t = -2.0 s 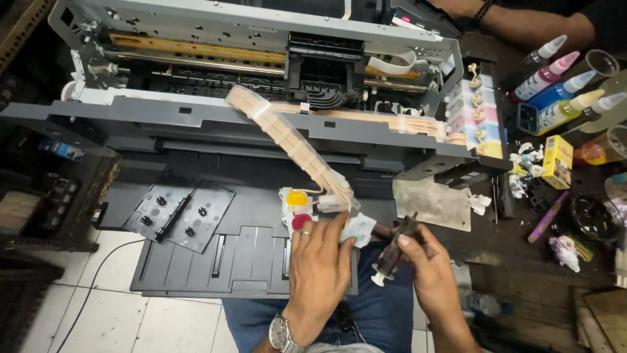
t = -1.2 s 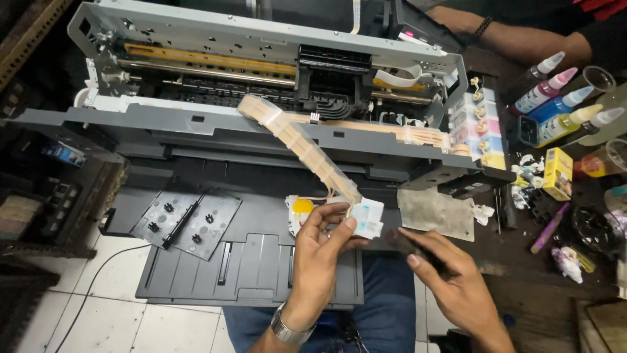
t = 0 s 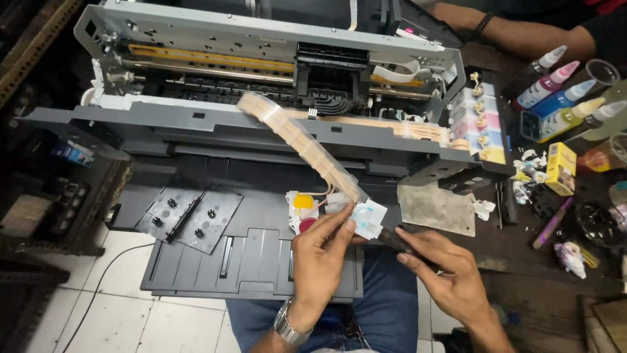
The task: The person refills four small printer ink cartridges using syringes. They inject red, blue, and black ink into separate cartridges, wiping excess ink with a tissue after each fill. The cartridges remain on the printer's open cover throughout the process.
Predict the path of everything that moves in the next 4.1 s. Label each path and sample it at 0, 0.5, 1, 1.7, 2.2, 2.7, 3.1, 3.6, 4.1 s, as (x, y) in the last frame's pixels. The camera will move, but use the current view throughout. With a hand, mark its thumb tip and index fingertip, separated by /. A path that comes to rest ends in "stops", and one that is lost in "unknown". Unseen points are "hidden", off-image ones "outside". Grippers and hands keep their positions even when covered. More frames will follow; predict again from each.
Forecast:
white ink cartridge with blue window: (368, 218) (367, 220) (365, 222) (353, 220) (355, 223) (356, 225) stops
ink-stained syringe with white plunger: (408, 249) (402, 253) (397, 255) (384, 260) (386, 265) (387, 267) stops
left hand: (353, 223)/(353, 203) (352, 226)/(357, 205) (349, 229)/(356, 206) (334, 223)/(341, 204) (337, 225)/(343, 209) (337, 226)/(343, 211) stops
right hand: (401, 259)/(398, 230) (393, 260)/(387, 234) (386, 263)/(380, 238) (405, 275)/(402, 263) (404, 284)/(411, 282) (404, 284)/(415, 289) stops

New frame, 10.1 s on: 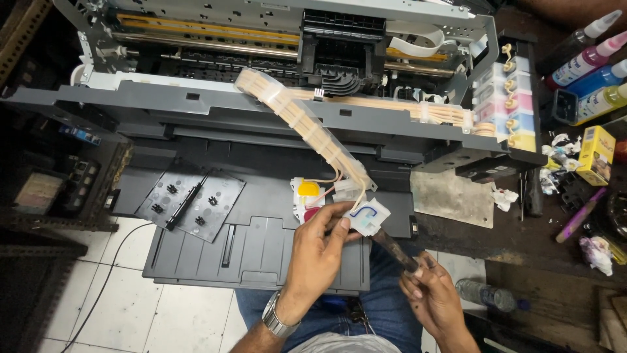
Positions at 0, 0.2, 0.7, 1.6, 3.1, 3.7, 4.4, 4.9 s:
white ink cartridge with blue window: (368, 217) (369, 216) (366, 213) (382, 225) (377, 213) stops
ink-stained syringe with white plunger: (397, 252) (399, 252) (411, 248) (444, 248) (435, 226) (435, 231) stops
left hand: (349, 220)/(354, 205) (350, 221)/(356, 204) (349, 220)/(351, 196) (366, 233)/(363, 215) (363, 223)/(369, 213) stops
right hand: (412, 269)/(426, 273) (419, 270)/(429, 270) (445, 272)/(449, 260) (481, 256)/(502, 260) (466, 230)/(489, 229) (468, 233)/(491, 234) (473, 232)/(484, 225) (473, 229)/(485, 222)

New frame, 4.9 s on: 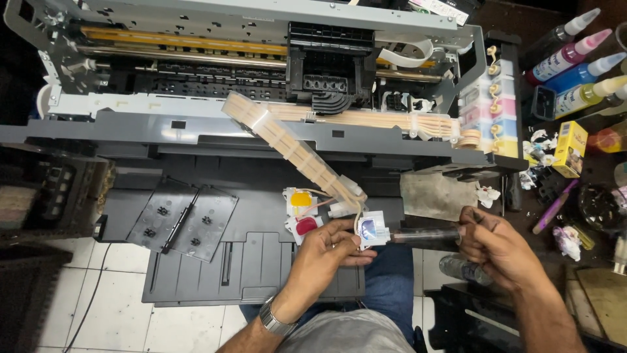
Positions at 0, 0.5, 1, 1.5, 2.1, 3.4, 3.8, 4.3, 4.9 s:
right hand: (460, 232)/(471, 225) (458, 232)/(471, 228) (459, 233)/(471, 228) (459, 233)/(476, 231) (460, 237)/(478, 236) (460, 239)/(482, 242) (459, 244)/(485, 252) (459, 246)/(486, 255) (460, 241)/(485, 248)

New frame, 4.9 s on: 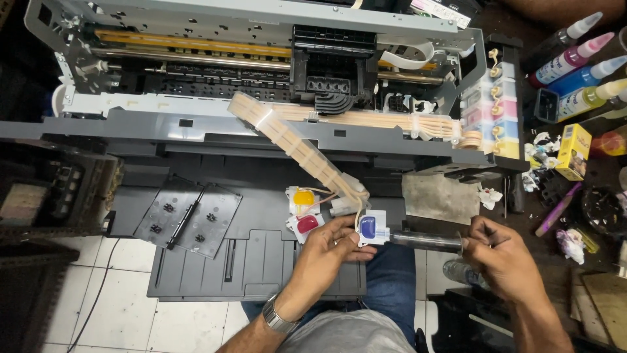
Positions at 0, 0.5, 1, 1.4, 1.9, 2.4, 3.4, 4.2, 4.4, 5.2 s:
white ink cartridge with blue window: (372, 227) (372, 227) (373, 225) (366, 225) (366, 223) (365, 222) (365, 219) (361, 221) (355, 219) (360, 220)
ink-stained syringe with white plunger: (429, 242) (429, 241) (431, 237) (426, 233) (427, 228) (424, 223) (425, 214) (570, 212) outside outside
left hand: (357, 235)/(366, 222) (357, 234)/(364, 220) (359, 233)/(365, 218) (361, 233)/(366, 225) (361, 232)/(365, 223) (361, 232)/(365, 221) (360, 230)/(364, 219) (355, 231)/(350, 212) (348, 230)/(345, 212) (348, 234)/(345, 215)
right hand: (461, 242)/(487, 249) (459, 243)/(486, 250) (459, 251)/(455, 225) (433, 241)/(444, 216) (439, 238)/(457, 203) (438, 226)/(454, 202) (444, 221)/(464, 193) (592, 223)/(608, 208) outside outside

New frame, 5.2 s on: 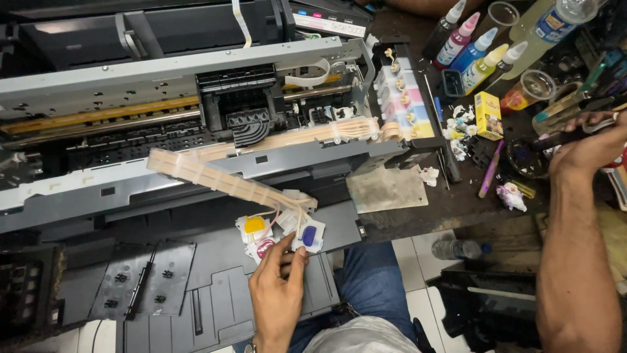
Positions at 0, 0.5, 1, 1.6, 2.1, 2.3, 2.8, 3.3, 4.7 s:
ink-stained syringe with white plunger: (588, 130) (576, 132) (609, 65) (565, 70) (569, 70) (509, 103) (476, 125) (488, 121) (474, 126)
right hand: (620, 115)/(601, 121) (624, 109)/(606, 116) outside/(622, 52) (608, 42)/(598, 44) (608, 54)/(601, 52) (526, 91)/(561, 80) (481, 115)/(486, 107) (488, 109)/(500, 104) (478, 115)/(488, 110)

